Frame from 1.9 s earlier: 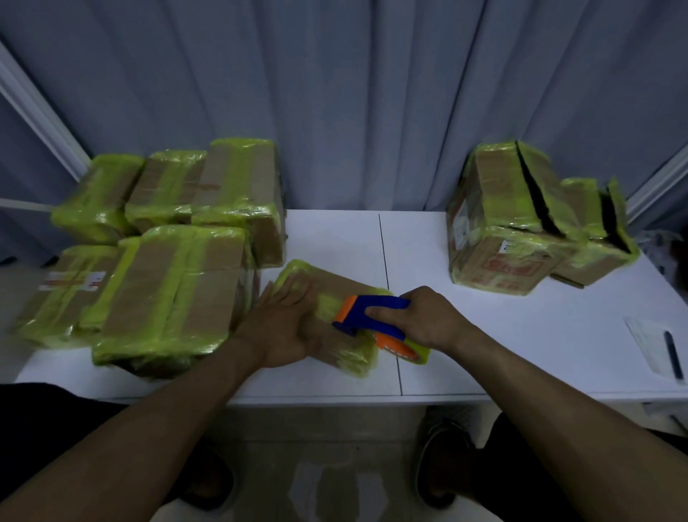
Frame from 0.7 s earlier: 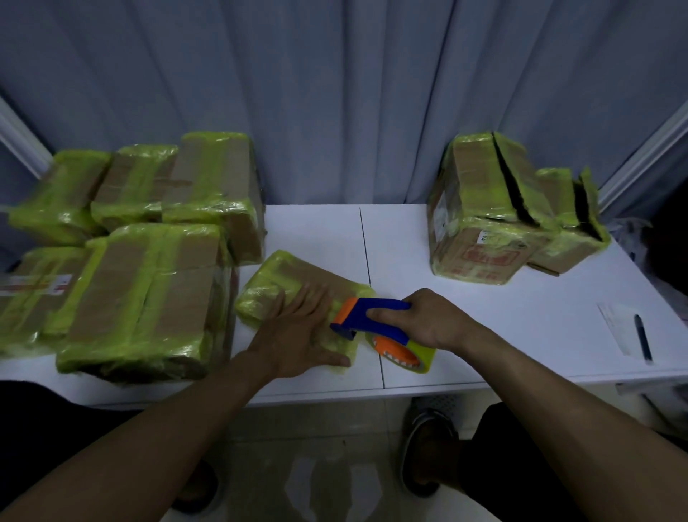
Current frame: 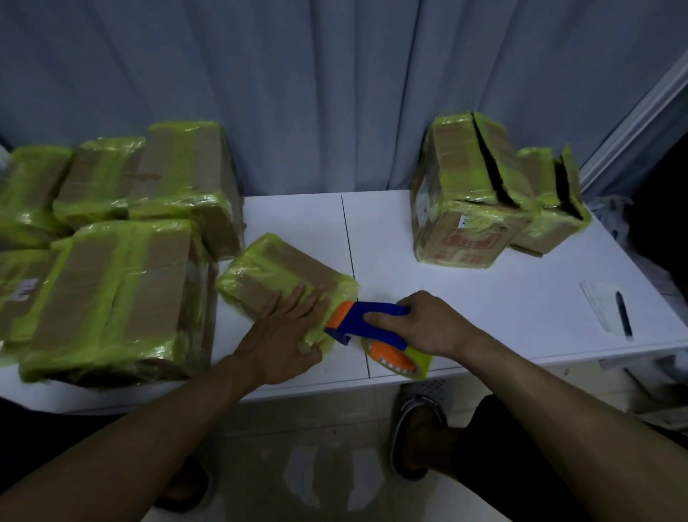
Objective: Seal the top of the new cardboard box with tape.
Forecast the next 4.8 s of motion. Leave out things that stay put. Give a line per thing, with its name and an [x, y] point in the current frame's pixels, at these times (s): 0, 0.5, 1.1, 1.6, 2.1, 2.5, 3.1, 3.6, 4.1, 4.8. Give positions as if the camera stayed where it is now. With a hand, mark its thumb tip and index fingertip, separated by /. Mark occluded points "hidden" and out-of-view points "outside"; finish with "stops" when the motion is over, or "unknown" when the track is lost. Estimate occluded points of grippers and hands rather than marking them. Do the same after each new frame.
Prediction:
small cardboard box with yellow tape: [287, 287] [284, 289] [285, 289] [285, 288] [285, 287] [284, 288] [295, 317] stops
blue and orange tape dispenser: [374, 329] [375, 333] [414, 362] [380, 353] [360, 342] [374, 338] [359, 413] [334, 407] [320, 400] [314, 402]
left hand: [321, 346]/[326, 295] [321, 345]/[325, 296] [323, 346]/[324, 295] [333, 323]/[326, 296] [319, 320]/[327, 300] [330, 337]/[323, 299] [287, 380]/[296, 341] [257, 366]/[273, 368] [249, 363]/[269, 374] [253, 371]/[258, 370]
right hand: [364, 313]/[393, 335] [360, 322]/[395, 344] [405, 350]/[434, 376] [365, 341]/[396, 360] [343, 330]/[377, 342] [360, 328]/[399, 339] [355, 408]/[382, 421] [343, 413]/[352, 411] [330, 410]/[337, 404] [312, 421]/[338, 410]

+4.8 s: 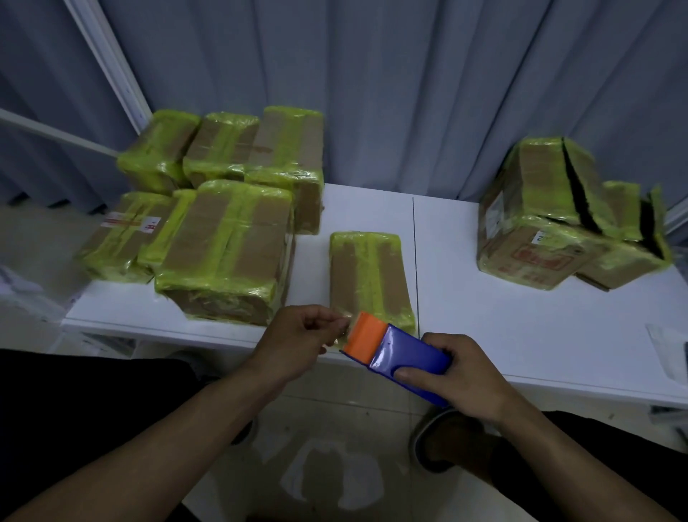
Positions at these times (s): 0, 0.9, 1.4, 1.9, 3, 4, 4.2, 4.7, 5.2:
blue and orange tape dispenser: [396, 356] [386, 337] [381, 329] [382, 325] [396, 327] [401, 333] [407, 339] stops
left hand: [343, 321]/[347, 321] [308, 322]/[311, 318] [320, 319]/[325, 315] [333, 323]/[336, 311] [336, 324]/[344, 308] [345, 331]/[351, 318] [340, 329]/[345, 316] [344, 340]/[356, 318] [339, 333]/[355, 320]
right hand: [395, 370]/[413, 368] [375, 344]/[408, 338] [368, 338]/[401, 324] [368, 335]/[401, 313] [386, 339]/[416, 324] [388, 342]/[418, 324] [396, 352]/[422, 334] [393, 350]/[423, 333] [394, 352]/[421, 341]

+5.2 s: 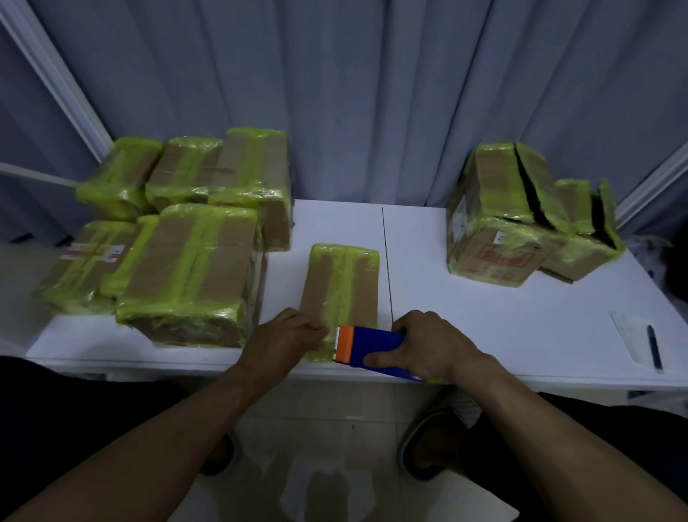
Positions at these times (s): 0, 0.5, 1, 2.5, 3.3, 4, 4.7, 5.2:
small cardboard box with yellow tape: [339, 300] [333, 296] [327, 293] [319, 288] [320, 287] [318, 287] [329, 294] [327, 306]
blue and orange tape dispenser: [374, 350] [386, 346] [372, 347] [414, 352] [378, 346] [372, 343] [404, 326] [406, 323]
left hand: [312, 347]/[326, 332] [283, 349]/[331, 324] [324, 337]/[322, 327] [306, 342]/[336, 325] [323, 343]/[342, 327] [327, 343]/[343, 326] [331, 349]/[333, 313] [356, 347]/[350, 325]
right hand: [363, 361]/[390, 348] [374, 356]/[401, 339] [360, 355]/[389, 346] [404, 360]/[428, 350] [367, 351]/[398, 342] [365, 345]/[391, 326] [395, 330]/[429, 343] [397, 322]/[428, 339]

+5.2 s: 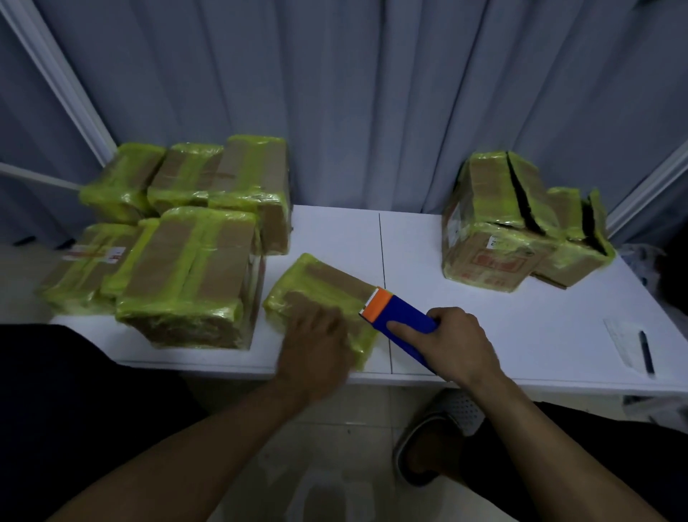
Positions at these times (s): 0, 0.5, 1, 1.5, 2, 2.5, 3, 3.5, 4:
small cardboard box with yellow tape: [324, 308] [348, 297] stops
blue and orange tape dispenser: [400, 323] [406, 316] [380, 364] [363, 361] [351, 351] [361, 357] [362, 359] [345, 343] [347, 336]
left hand: [351, 347]/[345, 326] [324, 356]/[346, 324] [311, 344]/[315, 324] [316, 324]/[324, 332] [310, 324]/[315, 330] [293, 327]/[294, 332] [273, 324]/[275, 326] [275, 332]/[278, 330] [291, 330]/[294, 331]
right hand: [391, 322]/[421, 339] [402, 315]/[427, 338] [379, 369]/[405, 385] [358, 366]/[372, 372] [340, 379]/[370, 367] [354, 378]/[387, 371] [354, 375]/[393, 372] [329, 354]/[372, 342] [332, 347]/[371, 324]

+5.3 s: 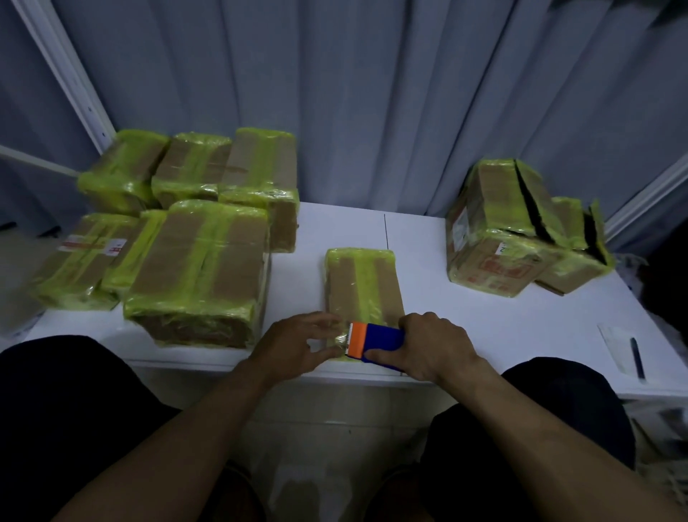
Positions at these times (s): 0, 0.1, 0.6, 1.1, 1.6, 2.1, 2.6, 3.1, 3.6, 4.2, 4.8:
small cardboard box with yellow tape: [363, 300] [363, 300] [366, 306] [360, 309] [360, 309] [354, 312] [357, 309] [351, 308] [348, 306] [338, 300] [335, 295]
blue and orange tape dispenser: [378, 342] [377, 343] [393, 351] [392, 355] [392, 356] [395, 362] [396, 363] [406, 362] [401, 363] [410, 364] [431, 368]
left hand: [342, 352]/[345, 325] [338, 347]/[344, 326] [328, 347]/[337, 330] [325, 360]/[345, 336] [337, 360]/[347, 345] [323, 354]/[338, 339] [344, 370]/[357, 350] [332, 362]/[349, 338] [345, 364]/[353, 343] [315, 356]/[346, 334] [336, 353]/[338, 332]
right hand: [366, 355]/[398, 334] [367, 355]/[399, 333] [384, 361]/[419, 345] [380, 367]/[414, 349] [381, 369]/[413, 352] [385, 375]/[419, 356] [384, 374]/[420, 362] [394, 373]/[427, 363] [390, 374]/[421, 361] [399, 376]/[430, 367] [419, 376]/[452, 378]

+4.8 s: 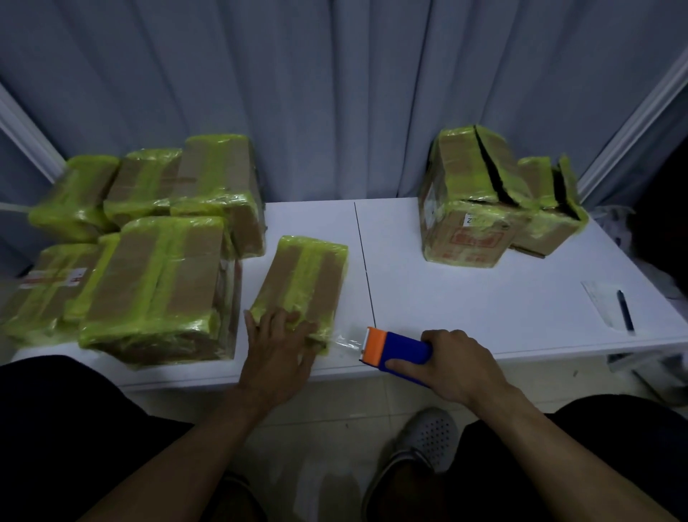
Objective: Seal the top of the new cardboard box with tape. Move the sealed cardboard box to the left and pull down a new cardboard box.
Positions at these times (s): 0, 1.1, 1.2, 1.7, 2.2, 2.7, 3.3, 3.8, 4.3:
small cardboard box with yellow tape: [302, 293] [295, 284] [293, 284] [286, 289] [297, 289] [326, 273] [297, 202] [291, 200] [311, 187]
blue and orange tape dispenser: [399, 353] [352, 340] [351, 339] [348, 324] [379, 304] [362, 237] [338, 199] [348, 192] [526, 182]
left hand: [307, 351]/[307, 330] [327, 335]/[318, 323] [327, 334]/[317, 321] [329, 330]/[311, 313] [342, 320]/[313, 302] [325, 310]/[322, 285] [297, 233]/[317, 216] [305, 242]/[309, 216] [454, 205]/[448, 167]
right hand: [385, 363]/[423, 360] [342, 345]/[374, 329] [342, 344]/[372, 327] [341, 331]/[371, 321] [367, 307]/[407, 311] [332, 228]/[375, 243] [323, 207]/[354, 214] [334, 202]/[363, 212] [512, 176]/[514, 218]

